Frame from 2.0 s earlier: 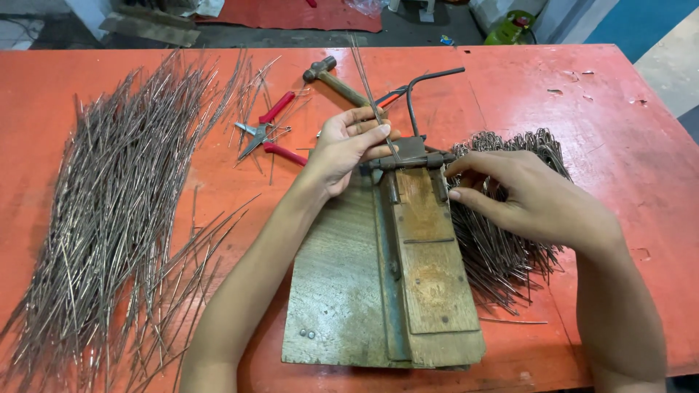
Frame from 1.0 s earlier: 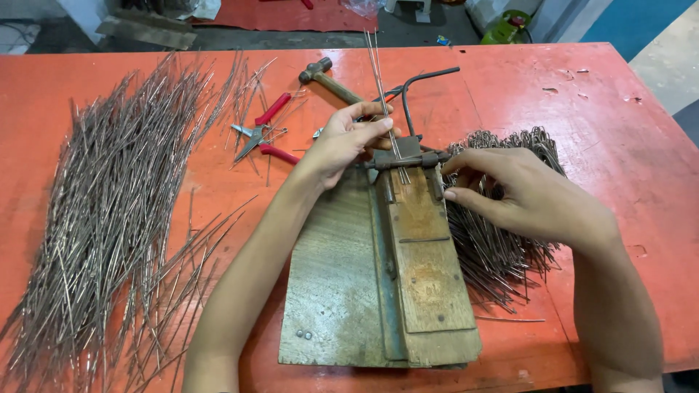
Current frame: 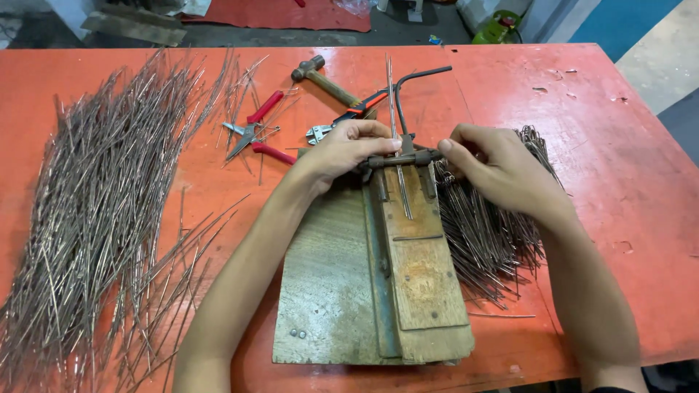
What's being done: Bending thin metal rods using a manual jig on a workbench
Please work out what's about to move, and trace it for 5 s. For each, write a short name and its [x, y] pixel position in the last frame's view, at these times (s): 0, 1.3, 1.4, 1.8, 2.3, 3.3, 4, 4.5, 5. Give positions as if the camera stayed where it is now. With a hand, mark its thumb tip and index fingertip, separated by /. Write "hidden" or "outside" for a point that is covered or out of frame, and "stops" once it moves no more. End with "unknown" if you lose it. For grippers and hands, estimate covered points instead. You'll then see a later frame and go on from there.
small bunch of thin metal rods: [395, 140] [399, 151] [399, 153] [395, 154] [396, 155] [400, 156] stops
bent metal jig lever: [399, 85] [399, 85] [399, 85] [399, 85] [399, 85] [399, 85] [400, 86] [404, 63] [410, 53]
left hand: [400, 146]/[397, 141] [392, 145]/[367, 118] [392, 146]/[363, 117] [404, 151]/[402, 125] [405, 146]/[393, 123] [402, 148]/[384, 119] [403, 146]/[400, 131] [407, 149]/[402, 133] [395, 131]/[394, 120]
right hand: [446, 146]/[445, 161] [451, 126]/[391, 135] [454, 123]/[392, 136] [437, 121]/[398, 115] [427, 123]/[393, 114] [426, 120]/[413, 112] [413, 134]/[438, 168] [409, 141]/[421, 157] [416, 135]/[413, 141]

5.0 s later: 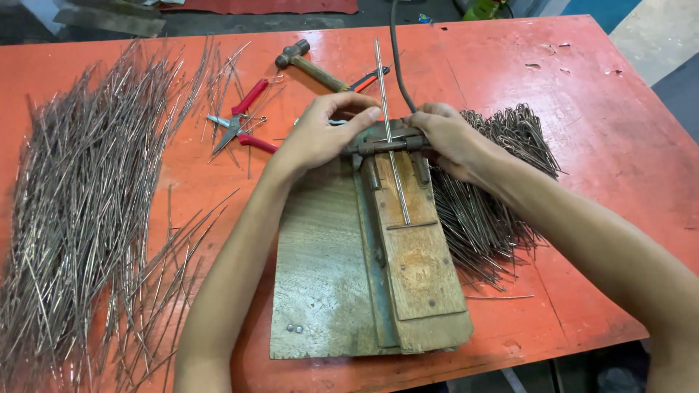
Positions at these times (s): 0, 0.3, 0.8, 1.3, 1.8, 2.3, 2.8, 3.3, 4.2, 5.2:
bent metal jig lever: [394, 33] [415, 49] [438, 35] [443, 40] [543, 111] [520, 213] [539, 129] [449, 24] [420, 15] [387, 67]
left hand: [382, 116]/[381, 105] [376, 145]/[387, 127] [377, 141]/[389, 135] [376, 143]/[387, 134] [379, 142]/[390, 129] [380, 142]/[390, 130] [379, 142]/[387, 130] [378, 146]/[383, 142] [372, 143]/[378, 138] [365, 131]/[377, 115]
right hand: [404, 119]/[402, 126] [413, 99]/[409, 96] [418, 101]/[427, 89] [423, 136]/[433, 102] [421, 145]/[436, 136] [425, 153]/[436, 164] [455, 132]/[435, 136] [439, 94]/[426, 90] [419, 104]/[416, 89] [417, 117]/[413, 147]

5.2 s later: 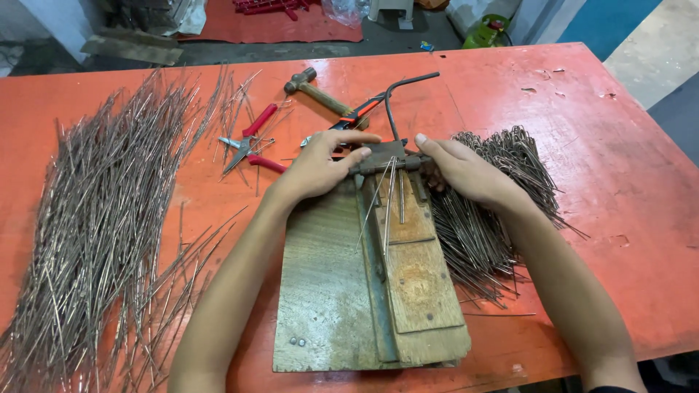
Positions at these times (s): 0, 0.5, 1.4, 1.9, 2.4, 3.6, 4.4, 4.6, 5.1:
small bunch of thin metal rods: [390, 201] [388, 200] [381, 191] [377, 181] [380, 176] [461, 112] [494, 175] hidden hidden
left hand: [369, 152]/[380, 137] [379, 226]/[385, 190] [374, 206]/[376, 199] [371, 195]/[385, 166] [370, 192]/[386, 154] [379, 169]/[373, 151] [377, 163]/[382, 154] stops
right hand: [417, 139]/[415, 168] [405, 194]/[400, 162] [407, 159]/[392, 146] [418, 140]/[400, 130] [404, 146]/[396, 132] [505, 76]/[502, 68] [494, 140]/[479, 130] [504, 132]/[491, 124] [489, 149]/[479, 136]

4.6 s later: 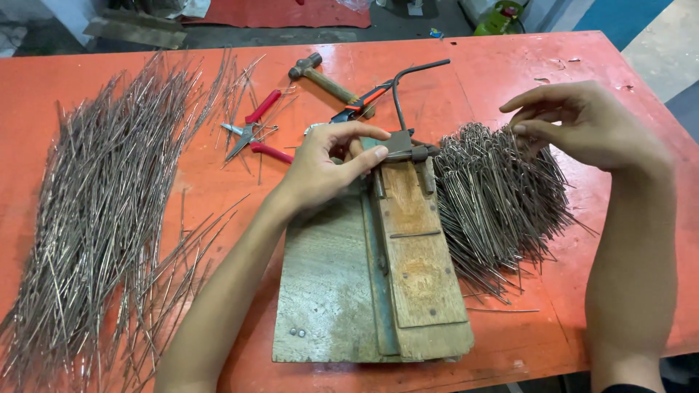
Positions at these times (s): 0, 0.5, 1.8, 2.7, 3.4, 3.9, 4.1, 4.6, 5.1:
small bunch of thin metal rods: hidden hidden hidden hidden [183, 246] [179, 183] [203, 151] [231, 129] [254, 160]
left hand: [384, 150]/[389, 145] [382, 151]/[388, 146] [380, 147]/[388, 145] [209, 249]/[175, 216] [180, 225]/[175, 213] [180, 145]/[180, 136] [202, 110]/[196, 103] [218, 81]/[213, 71] [247, 116]/[240, 108]
right hand: [517, 124]/[504, 114] [500, 140]/[490, 127] [429, 217]/[413, 164] [424, 215]/[411, 168] [411, 204]/[403, 168] [414, 204]/[402, 170] [412, 205]/[401, 170] [410, 201]/[400, 169] [404, 198]/[395, 166]

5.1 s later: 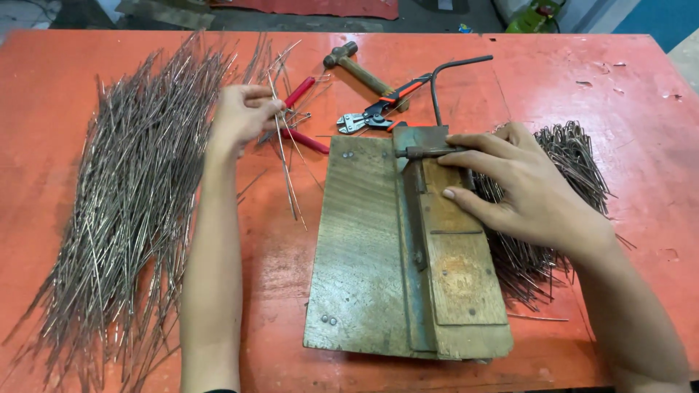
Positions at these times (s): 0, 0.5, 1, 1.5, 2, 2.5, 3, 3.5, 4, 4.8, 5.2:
small bunch of thin metal rods: [284, 147] [297, 142] [298, 142] [306, 92] [309, 99] [311, 99] [314, 97] [303, 95] [292, 52] [405, 65] [421, 110]
left hand: [282, 103]/[275, 93] [304, 134]/[295, 107] [295, 118]/[292, 107] [311, 78]/[309, 54] [312, 83]/[311, 60] [315, 94]/[314, 63] [318, 117]/[320, 75] [315, 113]/[306, 96] [307, 55]/[286, 27] [418, 76]/[406, 60] [431, 113]/[423, 97]
right hand: [446, 195]/[438, 161] [447, 194]/[438, 160] [446, 193]/[435, 159] [445, 193]/[437, 160] [445, 193]/[436, 160] [445, 193]/[436, 160] [445, 193]/[436, 159] [446, 194]/[437, 162] [446, 192]/[457, 161] [493, 150]/[498, 128] [496, 138]/[505, 120]

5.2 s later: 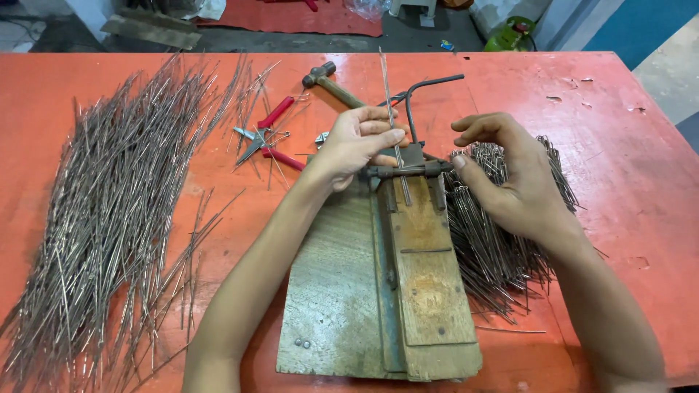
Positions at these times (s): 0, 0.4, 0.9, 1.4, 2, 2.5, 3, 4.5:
bent metal jig lever: [410, 94] [410, 94] [410, 94] [410, 94] [411, 94] [414, 65] [424, 55] [544, 65]
small bunch of thin metal rods: [393, 129] [398, 141] [406, 163] [407, 166] [408, 163] [410, 164] [409, 154] [409, 154]
left hand: [401, 132]/[395, 116] [410, 145]/[399, 130] [412, 150]/[407, 157] [413, 154]/[409, 154] [414, 156]/[409, 153] [415, 157]/[410, 151] [382, 179]/[405, 150] [381, 175]/[407, 156]
right hand: [459, 158]/[466, 141] [452, 160]/[458, 144] [466, 143]/[465, 141] [441, 146]/[449, 183] [420, 156]/[430, 172] [424, 150]/[424, 159] [421, 140]/[422, 141] [448, 172]/[467, 150]

